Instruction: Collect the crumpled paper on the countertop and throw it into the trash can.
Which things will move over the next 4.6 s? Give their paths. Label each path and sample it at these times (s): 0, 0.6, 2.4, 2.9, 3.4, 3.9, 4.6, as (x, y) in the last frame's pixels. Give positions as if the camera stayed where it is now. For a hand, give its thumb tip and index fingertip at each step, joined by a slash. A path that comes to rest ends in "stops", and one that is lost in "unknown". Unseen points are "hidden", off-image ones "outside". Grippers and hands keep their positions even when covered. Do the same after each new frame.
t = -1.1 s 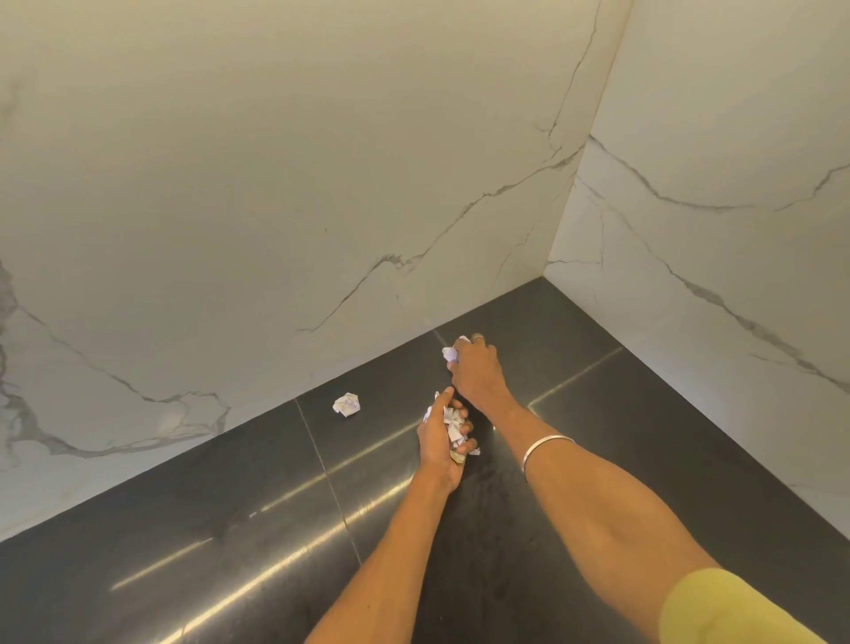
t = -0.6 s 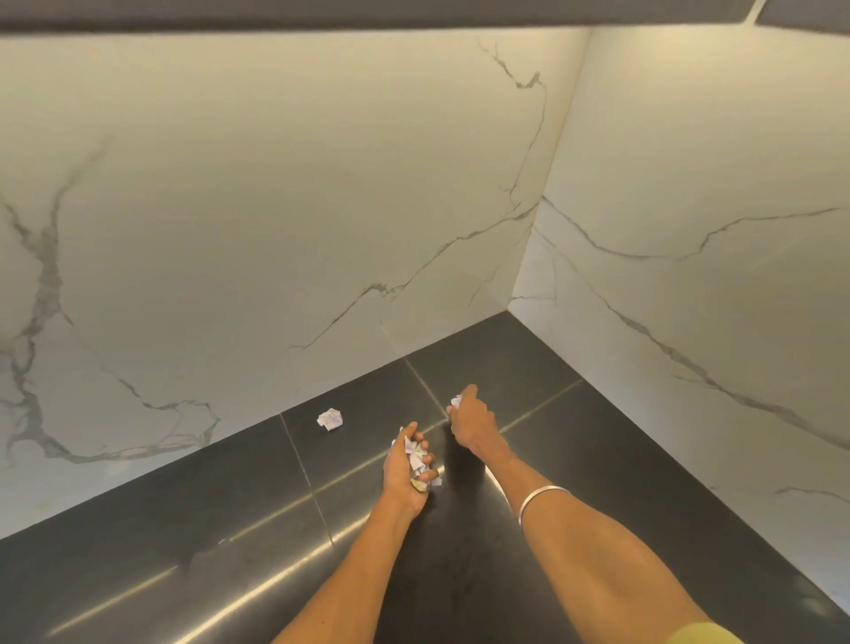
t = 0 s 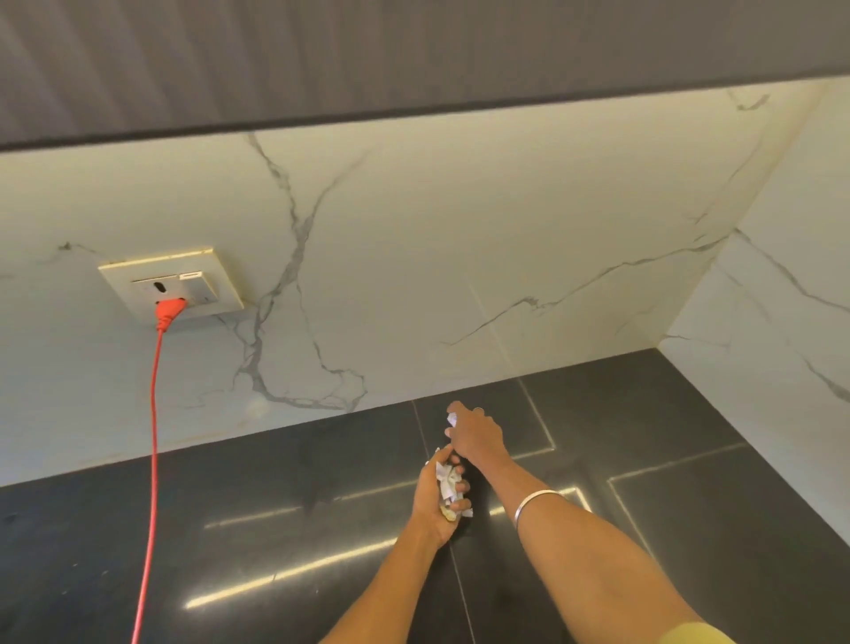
bunch of crumpled white paper: (449, 487) (461, 512) outside outside outside outside outside
crumpled white paper ball: (452, 420) (523, 473) hidden hidden hidden hidden hidden
crumpled white paper ball: (481, 457) (506, 503) hidden hidden hidden hidden hidden
left hand: (451, 451)/(460, 463) (469, 478)/(469, 490) outside outside outside outside outside
right hand: (451, 427)/(453, 411) (505, 474)/(516, 480) outside unknown

